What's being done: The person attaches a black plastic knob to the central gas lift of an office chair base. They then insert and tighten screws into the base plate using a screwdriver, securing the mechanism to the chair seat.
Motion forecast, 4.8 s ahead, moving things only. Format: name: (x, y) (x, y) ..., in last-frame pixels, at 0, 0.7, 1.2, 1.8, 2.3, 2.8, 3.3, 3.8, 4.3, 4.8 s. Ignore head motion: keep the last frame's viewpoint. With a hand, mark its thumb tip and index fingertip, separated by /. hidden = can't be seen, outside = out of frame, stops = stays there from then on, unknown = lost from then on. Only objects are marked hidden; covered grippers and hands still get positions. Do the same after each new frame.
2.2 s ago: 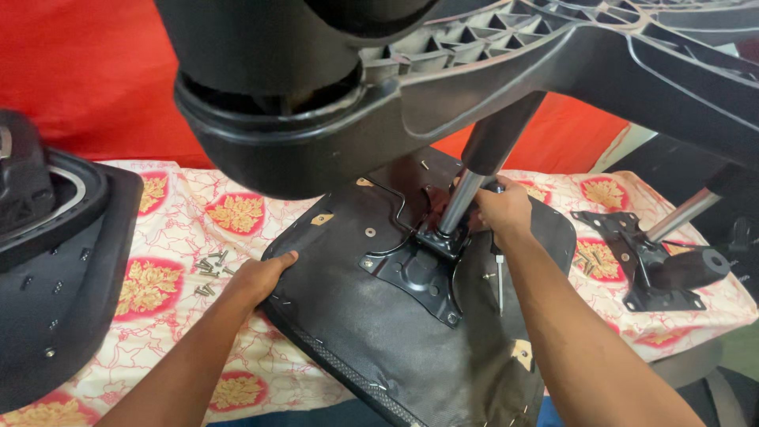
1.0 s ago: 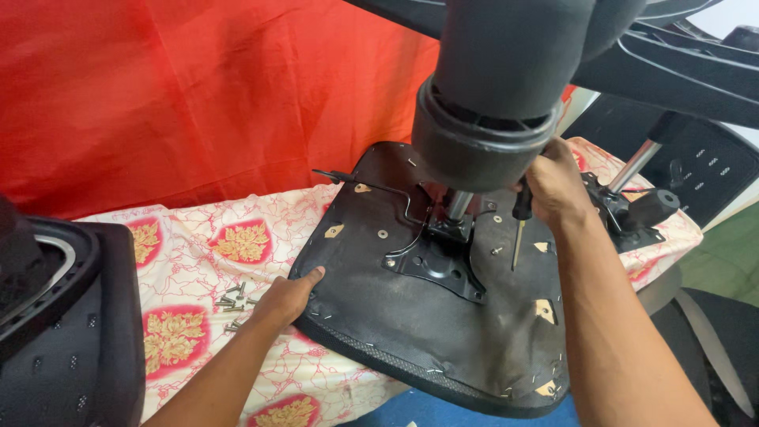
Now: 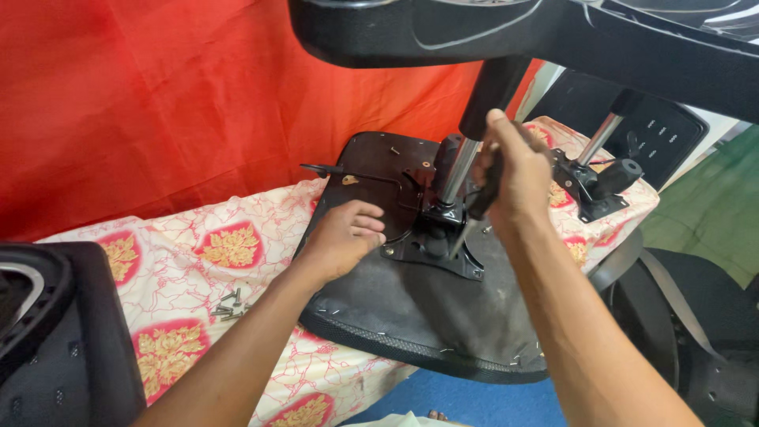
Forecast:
black-handled screwdriver: (484, 199) (413, 194) (400, 190) (403, 188) (416, 189) (408, 185) (411, 185) (409, 182) stops
left hand: (380, 241)/(379, 215) (409, 226)/(410, 220) (408, 220)/(400, 228) (409, 202)/(400, 197) (421, 204)/(408, 196) (420, 196)/(420, 173) (417, 196)/(415, 184) (420, 194)/(414, 181) (416, 192)/(410, 181) (413, 191)/(412, 182)
right hand: (496, 115)/(497, 144) (413, 137)/(409, 163) (392, 141)/(393, 154) (395, 146)/(407, 148) (413, 153)/(414, 148) (416, 158)/(406, 146) (421, 158)/(408, 148) (414, 159)/(402, 148) (413, 158)/(401, 147) (420, 153)/(406, 144)

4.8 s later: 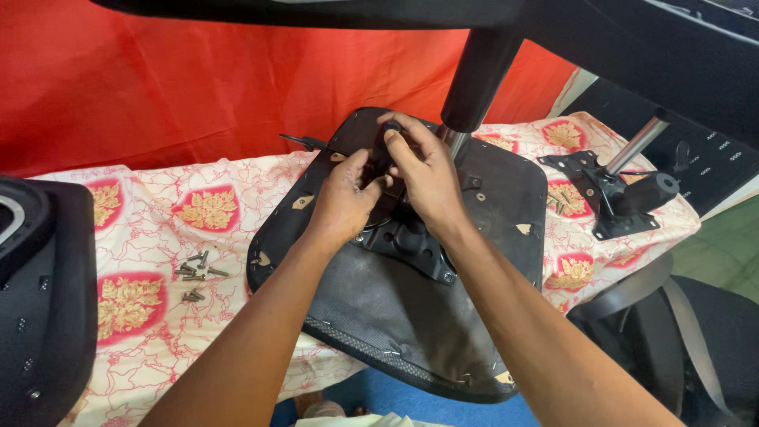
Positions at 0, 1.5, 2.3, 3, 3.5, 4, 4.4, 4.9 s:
black-handled screwdriver: (379, 164) (377, 172) (353, 171) (383, 181) (382, 180) (378, 177) (377, 176) (365, 174)
left hand: (389, 178)/(390, 168) (387, 192)/(372, 179) (368, 188)/(370, 167) (391, 204)/(370, 191) (396, 199)/(372, 186) (390, 193)/(375, 178) (389, 191)/(372, 175) (381, 184)/(366, 176)
right hand: (392, 135)/(381, 124) (376, 131)/(373, 121) (346, 145)/(349, 129) (374, 154)/(376, 135) (376, 155)/(376, 133) (380, 153)/(380, 128) (375, 151)/(373, 130) (365, 149)/(368, 126)

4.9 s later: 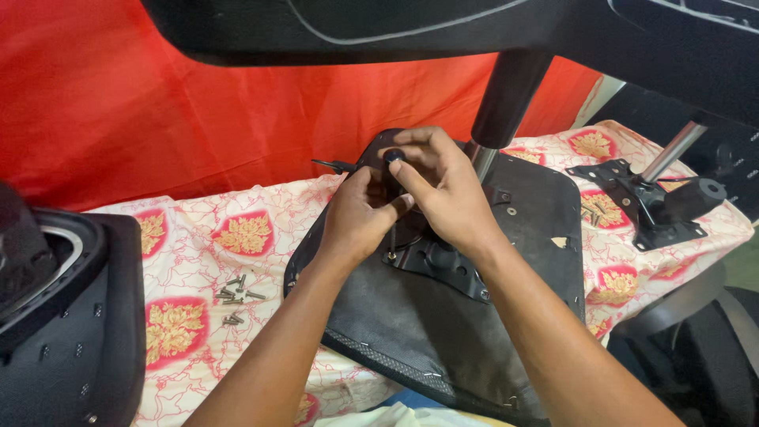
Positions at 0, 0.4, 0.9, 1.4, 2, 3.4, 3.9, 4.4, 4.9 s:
black-handled screwdriver: (393, 191) (400, 191) (400, 192) (397, 193) (412, 189) (401, 192) stops
left hand: (408, 200)/(393, 193) (409, 204)/(399, 195) (410, 199)/(400, 182) (416, 200)/(410, 181) (421, 198)/(409, 181) (414, 204)/(408, 198) (409, 204)/(396, 195) (418, 211)/(402, 184) (413, 201)/(392, 187)
right hand: (393, 167)/(394, 145) (399, 166)/(397, 144) (401, 168)/(403, 147) (402, 164)/(390, 147) (414, 163)/(412, 145) (405, 166)/(398, 145) (399, 167)/(393, 145) (396, 173)/(399, 150) (404, 168)/(408, 141)

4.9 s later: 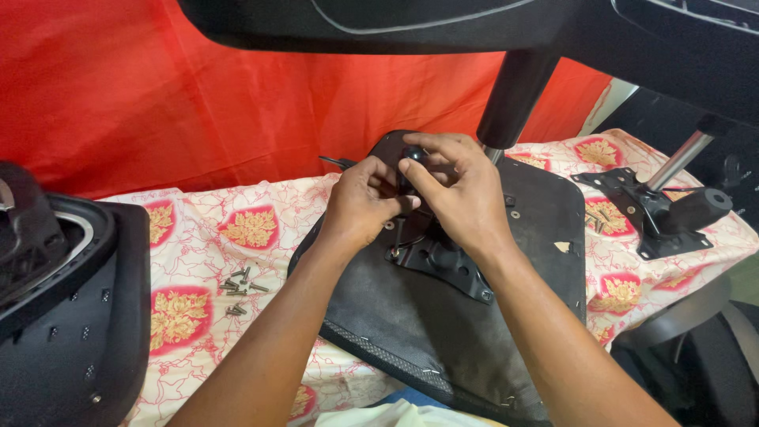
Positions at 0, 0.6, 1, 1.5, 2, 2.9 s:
left hand: (416, 202)/(395, 187) (405, 204)/(412, 184) (419, 199)/(418, 181) (412, 202)/(402, 192) (410, 200)/(407, 188) (411, 207)/(406, 197)

